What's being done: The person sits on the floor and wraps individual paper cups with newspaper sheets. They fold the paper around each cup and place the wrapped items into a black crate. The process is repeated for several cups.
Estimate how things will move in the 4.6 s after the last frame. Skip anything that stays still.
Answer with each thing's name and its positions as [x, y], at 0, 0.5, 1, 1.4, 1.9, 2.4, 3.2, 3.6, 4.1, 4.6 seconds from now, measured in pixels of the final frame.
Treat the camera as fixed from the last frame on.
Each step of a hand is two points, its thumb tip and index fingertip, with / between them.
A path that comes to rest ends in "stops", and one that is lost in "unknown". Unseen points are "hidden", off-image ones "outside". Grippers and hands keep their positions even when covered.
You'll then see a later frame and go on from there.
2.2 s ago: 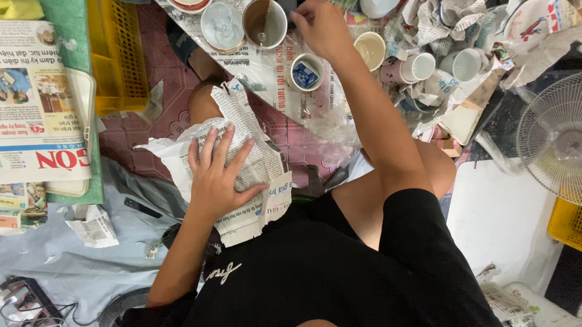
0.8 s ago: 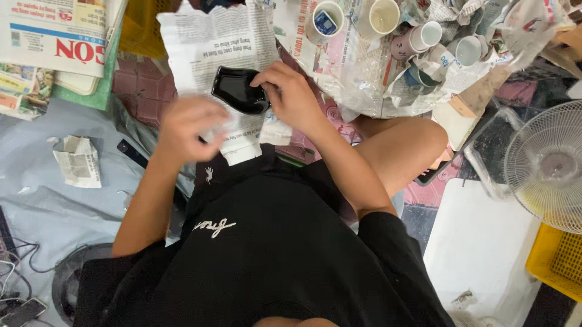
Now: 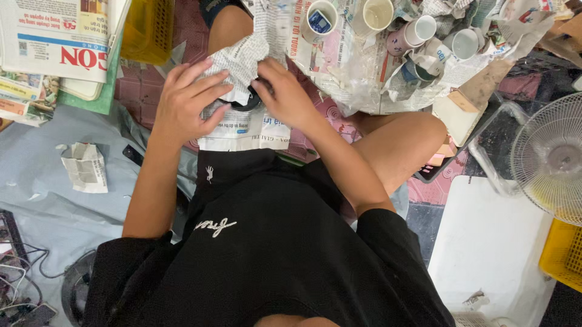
torn newspaper sheet with blue headline: [241, 86] [234, 88] [222, 102] [233, 102] [229, 100] [219, 98] [219, 83] [227, 79] [227, 78] [231, 84]
left hand: [226, 107]/[227, 92] [230, 111]/[227, 95] [216, 81]/[218, 51] [226, 81]/[224, 61] [230, 84]/[232, 63] [203, 92]/[194, 77] [219, 111]/[221, 101] [247, 117]/[236, 86] [250, 109]/[241, 93] [237, 109]/[210, 69]
right hand: [255, 84]/[254, 70] [265, 73]/[256, 56] [236, 126]/[223, 88] [286, 94]/[257, 69] [244, 93]/[251, 82] [236, 85]/[243, 69] [237, 85]/[244, 68] [246, 96]/[249, 62] [260, 101]/[240, 84] [260, 101]/[240, 91]

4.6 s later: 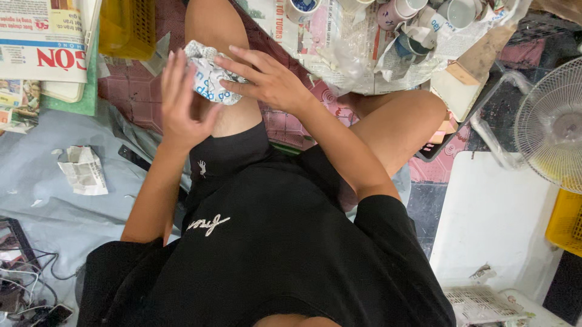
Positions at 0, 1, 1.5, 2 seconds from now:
torn newspaper sheet with blue headline: [213, 74] outside outside outside
left hand: [222, 101]/[188, 59] [283, 51]/[282, 28] [309, 55]/[322, 14] [303, 57]/[317, 14]
right hand: [245, 91]/[223, 81] [311, 0]/outside unknown

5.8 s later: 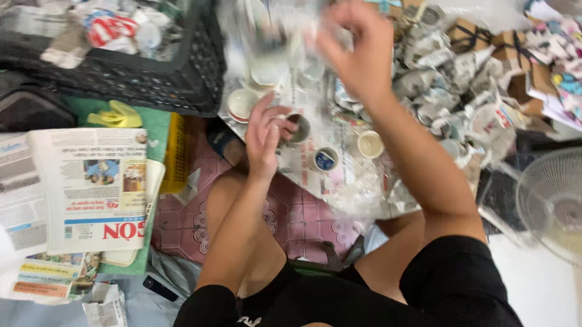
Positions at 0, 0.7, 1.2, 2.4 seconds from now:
newspaper strip with photos: [264, 38] [379, 160] [385, 180] [259, 221]
left hand: [275, 128]/[269, 99] [368, 164]/[363, 142] [372, 212]/[392, 173] [243, 221]/[211, 221]
right hand: [316, 37]/[331, 26] [417, 173]/[413, 164] [406, 166]/[407, 164] [300, 252]/[297, 236]

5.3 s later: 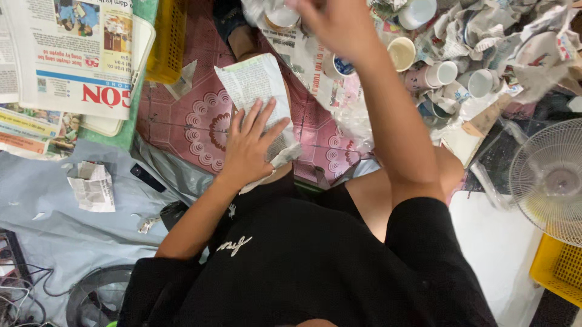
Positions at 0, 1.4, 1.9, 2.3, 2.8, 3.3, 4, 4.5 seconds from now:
newspaper strip with photos: [259, 104] [263, 148] [269, 150] [270, 146] [272, 149] [272, 140] stops
left hand: [280, 157]/[288, 120] [253, 120]/[247, 95] [253, 121]/[249, 102] [254, 126]/[253, 117] [258, 129]/[257, 109] [257, 131]/[258, 122] [255, 124]/[257, 107] [254, 134]/[254, 113]
right hand: [294, 17]/[306, 4] [282, 119]/[285, 88] [282, 117]/[287, 101] [287, 118]/[290, 109] [289, 125]/[288, 107] [289, 125]/[290, 115] [286, 124]/[284, 107] [288, 132]/[281, 107]

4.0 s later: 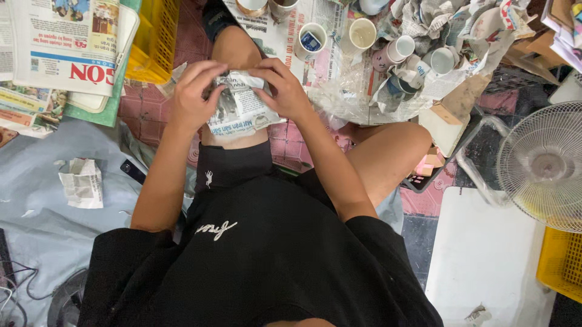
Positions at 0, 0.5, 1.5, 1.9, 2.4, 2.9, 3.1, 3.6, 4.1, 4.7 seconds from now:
newspaper strip with photos: [240, 104] [242, 107] [238, 102] [240, 103] [238, 103] [241, 112] [242, 113] [247, 126] [249, 133] [257, 115]
left hand: [225, 89]/[225, 70] [224, 99]/[223, 77] [221, 103]/[224, 93] [222, 112]/[219, 85] [214, 113]/[220, 99] [225, 119]/[222, 92] [229, 127]/[230, 109] [233, 142]/[231, 120] [234, 151]/[230, 127] [236, 128]/[235, 111]
right hand: [255, 93]/[251, 73] [257, 99]/[248, 73] [254, 109]/[248, 91] [256, 108]/[248, 85] [255, 105]/[246, 87] [256, 110]/[250, 90] [257, 116]/[253, 97] [262, 130]/[259, 114] [274, 129]/[270, 114] [286, 125]/[282, 105]

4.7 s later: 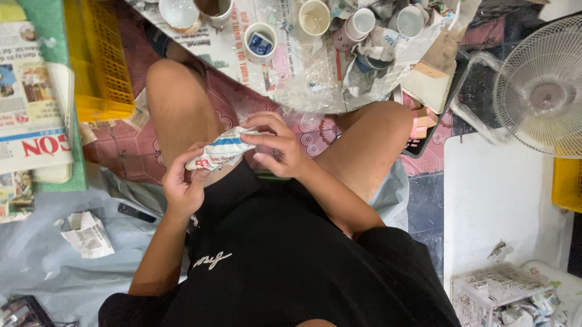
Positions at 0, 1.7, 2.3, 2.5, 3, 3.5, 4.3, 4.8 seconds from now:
right hand: [254, 155]/[243, 136] [360, 57]/[356, 33] [349, 61]/[344, 41] [337, 67]/[331, 50] [284, 80]/[282, 56] outside outside unknown

